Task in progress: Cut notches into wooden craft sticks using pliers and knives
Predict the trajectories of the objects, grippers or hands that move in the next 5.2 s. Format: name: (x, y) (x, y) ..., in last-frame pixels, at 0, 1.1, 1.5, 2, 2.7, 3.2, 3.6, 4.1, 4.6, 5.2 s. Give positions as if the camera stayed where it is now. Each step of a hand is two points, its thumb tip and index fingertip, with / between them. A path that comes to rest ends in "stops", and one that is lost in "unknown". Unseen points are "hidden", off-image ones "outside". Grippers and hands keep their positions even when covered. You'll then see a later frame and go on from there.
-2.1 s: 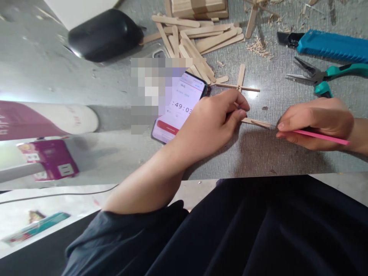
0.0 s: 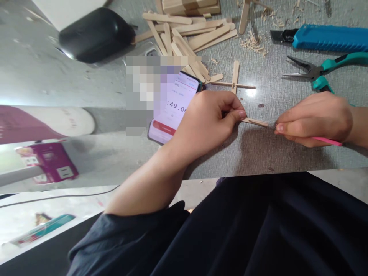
wooden craft stick: (250, 120) (250, 121) (248, 119) (249, 119) (249, 119) (249, 120) (248, 120) (250, 119) (248, 114) (252, 109)
pink-handled folding knife: hidden hidden hidden (302, 131) (300, 131) (304, 131) (305, 130) (300, 134) (303, 126) (298, 123)
left hand: (242, 112)/(241, 120) (242, 112)/(243, 120) (240, 111)/(241, 119) (241, 111)/(242, 119) (241, 112)/(241, 119) (242, 112)/(242, 119) (241, 111)/(242, 118) (241, 112)/(242, 120) (241, 108)/(240, 116) (243, 116)/(249, 110)

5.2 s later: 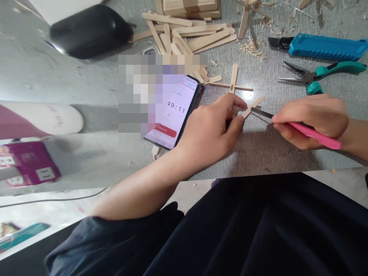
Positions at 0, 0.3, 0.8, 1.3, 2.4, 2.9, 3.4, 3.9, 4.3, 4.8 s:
wooden craft stick: (249, 111) (249, 111) (247, 112) (246, 119) (247, 121) (246, 120) (246, 119) (248, 118) (243, 121) (245, 123)
pink-handled folding knife: (293, 125) (290, 126) (288, 127) (291, 139) (320, 150) (323, 151) (291, 134) (292, 134) (297, 131) (293, 130)
left hand: (241, 118)/(246, 112) (241, 117)/(245, 111) (240, 119)/(249, 107) (242, 127)/(256, 105) (245, 127)/(259, 109) (245, 127)/(259, 108) (244, 130)/(260, 107) (245, 130)/(255, 111) (243, 127)/(254, 124) (245, 124)/(256, 126)
right hand: (274, 126)/(274, 129) (271, 127)/(270, 129) (270, 127)/(268, 129) (274, 135)/(267, 138) (272, 137)/(267, 142) (276, 135)/(270, 142) (273, 133)/(267, 137) (273, 135)/(267, 136) (274, 137)/(279, 133) (273, 138)/(275, 133)

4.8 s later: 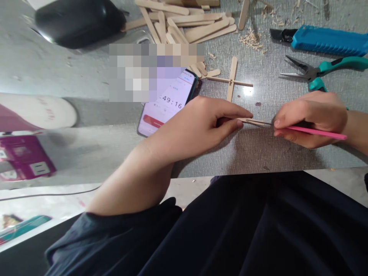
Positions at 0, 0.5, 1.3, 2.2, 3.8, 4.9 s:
pink-handled folding knife: (293, 128) (294, 136) (295, 135) (301, 132) hidden (299, 139)
left hand: (244, 121)/(256, 124) (243, 121)/(255, 120) (242, 122)/(255, 122) (242, 115)/(250, 125) (238, 114)/(243, 120) (240, 127)/(257, 100)
right hand: (272, 136)/(275, 131) (276, 135)/(271, 138) stops

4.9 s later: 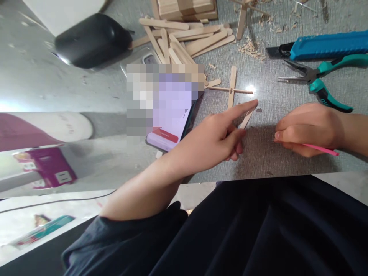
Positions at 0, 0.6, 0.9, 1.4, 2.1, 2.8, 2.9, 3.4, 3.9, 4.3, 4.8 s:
wooden craft stick: (245, 121) (243, 117) (244, 112) (247, 103) (249, 102) (247, 111) (243, 113) (244, 129) (245, 125) (251, 141) (252, 142)
pink-handled folding knife: (302, 144) (289, 133) (279, 121) (268, 115) stops
blue utility knife: (323, 47) (323, 47) (323, 47) (323, 47) (319, 48) (305, 117) (298, 118) (290, 123) (291, 122) (294, 131) (295, 131)
left hand: (242, 132)/(258, 105) (245, 126)/(249, 91) (248, 123)/(247, 83) (252, 116)/(248, 79) (255, 113)/(248, 101) (270, 123)/(252, 129) (265, 130)/(250, 130) (271, 156)/(245, 143) (281, 159)/(247, 143) (276, 177)/(253, 157) (287, 178)/(254, 165)
right hand: (278, 139)/(285, 147) (278, 126)/(281, 130) (277, 119)/(276, 119) (289, 103)/(279, 103) (318, 49)/(318, 43) (299, 157)/(283, 115) (286, 150)/(279, 122) (278, 139)/(269, 112) (279, 135)/(271, 108) (282, 153)/(273, 126) (281, 157)/(288, 135)

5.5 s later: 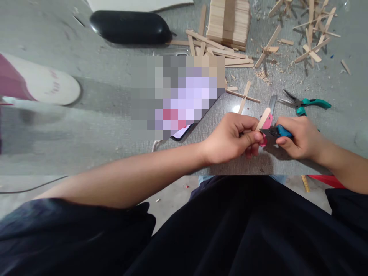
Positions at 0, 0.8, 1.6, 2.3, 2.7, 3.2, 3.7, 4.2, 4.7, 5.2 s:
wooden craft stick: (259, 126) (257, 119) (260, 129) (254, 137) (253, 132) (251, 113) (257, 124) (258, 135) (256, 141) (256, 134)
blue utility knife: (283, 132) (280, 129) (280, 137) (277, 139) (276, 137) (284, 131) (282, 129) (281, 138) (279, 142) (278, 137)
left hand: (277, 142)/(258, 147) (277, 130)/(259, 142) (279, 140)/(259, 153) (258, 143)/(254, 156) (264, 137)/(255, 151) (266, 118)/(254, 132) (275, 129)/(258, 140) (278, 144)/(256, 155) (266, 151)/(253, 161) (272, 147)/(254, 155)
right hand: (272, 143)/(283, 137) (270, 141)/(270, 131) (270, 147)/(276, 140) (265, 146)/(277, 143) (262, 142)/(272, 143) (269, 137)/(283, 138) (270, 134)/(279, 136) (270, 147)/(285, 143) (265, 150)/(281, 146) (266, 144)/(280, 143)

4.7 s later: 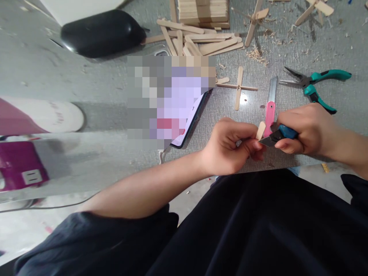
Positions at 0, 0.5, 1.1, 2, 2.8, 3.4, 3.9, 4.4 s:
wooden craft stick: (259, 136) (257, 129) (255, 111) (260, 125) (258, 128) (257, 124) (256, 121) (256, 120)
blue utility knife: (286, 133) (285, 128) (294, 114) (291, 124) (287, 123) (292, 116) (290, 118) (293, 117)
left hand: (272, 146)/(259, 160) (277, 142)/(259, 153) (280, 119)/(258, 129) (284, 138)/(263, 145) (287, 138)/(263, 146) (284, 133)/(262, 142) (284, 128)/(263, 138) (281, 126)/(265, 137)
right hand: (270, 147)/(290, 135) (269, 141)/(289, 132) (276, 124)/(300, 125) (275, 143)/(293, 128) (270, 143)/(282, 122) (271, 134)/(287, 117) (271, 130)/(286, 121) (275, 132)/(291, 121)

